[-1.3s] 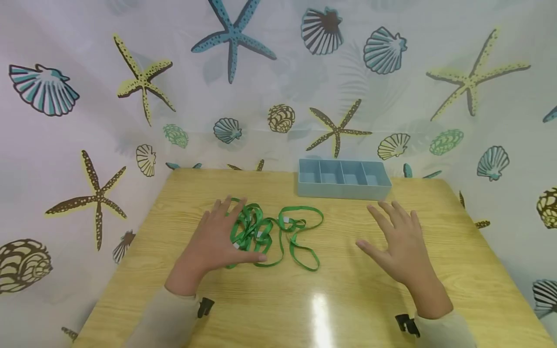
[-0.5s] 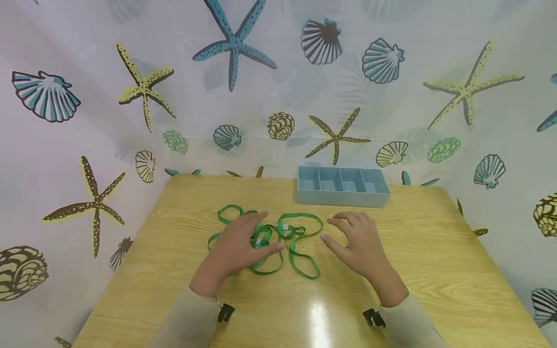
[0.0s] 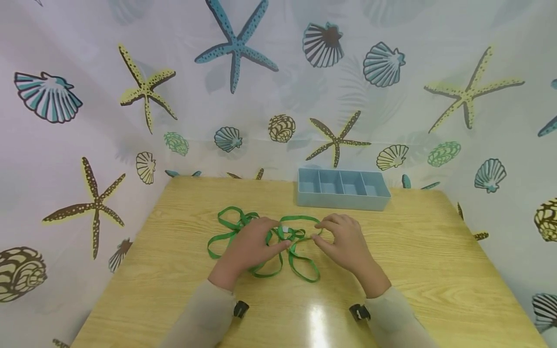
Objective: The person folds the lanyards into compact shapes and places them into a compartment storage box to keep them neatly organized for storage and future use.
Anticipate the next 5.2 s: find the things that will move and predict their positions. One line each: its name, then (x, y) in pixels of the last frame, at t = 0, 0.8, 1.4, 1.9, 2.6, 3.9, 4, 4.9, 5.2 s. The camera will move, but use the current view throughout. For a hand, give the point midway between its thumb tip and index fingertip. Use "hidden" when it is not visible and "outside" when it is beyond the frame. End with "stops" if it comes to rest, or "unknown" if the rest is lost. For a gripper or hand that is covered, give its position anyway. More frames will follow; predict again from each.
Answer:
green lanyard with white clip: (297, 239) (297, 239) (294, 237) (293, 238) (296, 241) (306, 239) (306, 239) (313, 241) (316, 233)
left hand: (287, 230) (290, 228) (289, 225) (287, 229) (291, 229) (296, 208) (296, 207) (289, 201) (283, 197)
right hand: (313, 230) (302, 230) (298, 230) (295, 230) (293, 227) (304, 221) (305, 222) (310, 226) (313, 225)

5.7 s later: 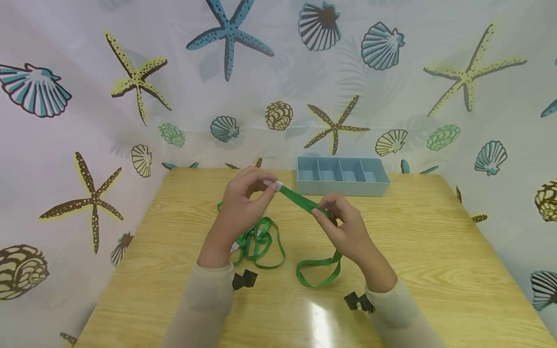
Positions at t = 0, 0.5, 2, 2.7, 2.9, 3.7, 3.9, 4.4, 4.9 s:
green lanyard with white clip: (324, 215) (325, 221) (320, 209) (314, 205) stops
left hand: (281, 186) (278, 185) (260, 179) (250, 174) (247, 173) (238, 169) stops
right hand: (315, 210) (311, 219) (340, 223) (353, 226) (357, 229) (371, 237) (374, 239) (379, 241) (384, 240)

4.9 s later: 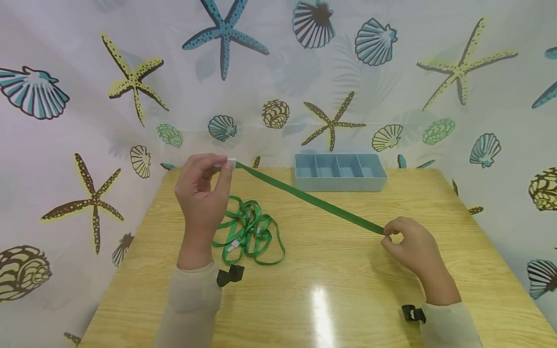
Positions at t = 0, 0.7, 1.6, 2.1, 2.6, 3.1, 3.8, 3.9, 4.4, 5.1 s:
green lanyard with white clip: (309, 198) (313, 200) (307, 225) (271, 230) (278, 228) (278, 225) (284, 229) (285, 231) (284, 231) (283, 236)
left hand: (234, 164) (239, 169) (252, 173) (263, 176) (273, 180) (273, 177) (256, 160) (257, 161) (258, 161) (272, 173)
right hand: (381, 234) (384, 221) (370, 230) (333, 222) (283, 224) (277, 233) (287, 246) (287, 245) (286, 248) (281, 253)

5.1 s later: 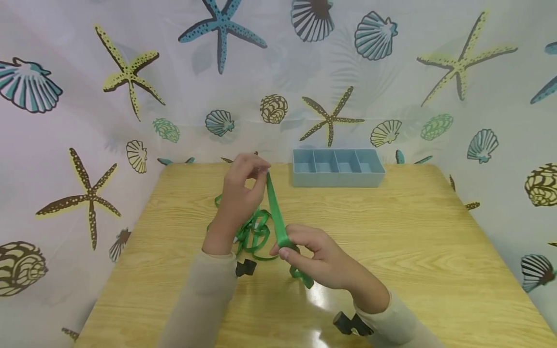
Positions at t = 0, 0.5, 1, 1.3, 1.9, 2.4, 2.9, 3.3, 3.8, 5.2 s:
green lanyard with white clip: (281, 232) (282, 234) (294, 225) (304, 224) (320, 229) (317, 236) (315, 232) (316, 234) (309, 227) (302, 217)
left hand: (270, 169) (281, 184) (287, 196) (293, 204) (306, 216) (319, 235) (320, 237) (319, 236) (312, 227) (299, 203)
right hand: (279, 249) (281, 248) (288, 230) (295, 221) (310, 210) (309, 213) (304, 215) (304, 214) (301, 218) (305, 234)

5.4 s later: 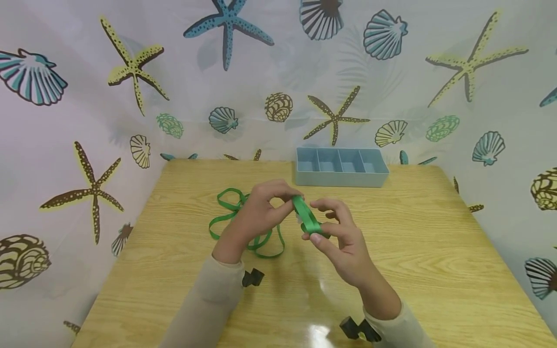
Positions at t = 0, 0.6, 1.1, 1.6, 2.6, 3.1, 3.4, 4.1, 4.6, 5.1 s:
green lanyard with white clip: (306, 217) (308, 220) (311, 223) (322, 233) (321, 231) (320, 225) (319, 226) (311, 231) stops
left hand: (303, 200) (303, 198) (303, 202) (316, 224) (326, 236) (325, 228) (315, 228) (311, 213) (312, 214) (314, 216)
right hand: (310, 235) (309, 241) (318, 237) (317, 226) (311, 212) (311, 215) (314, 221) (321, 237) (316, 215) (306, 229)

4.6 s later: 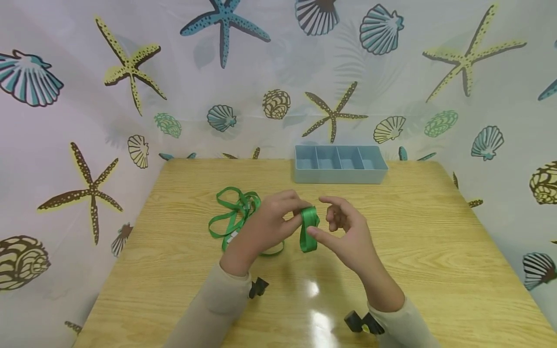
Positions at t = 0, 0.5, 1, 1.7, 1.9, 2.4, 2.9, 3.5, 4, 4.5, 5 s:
left hand: (310, 211) (313, 213) (313, 215) (315, 222) (314, 223) (311, 221) (320, 228) (313, 226) stops
right hand: (314, 213) (305, 226) (306, 229) (307, 231) (310, 228) (313, 220) stops

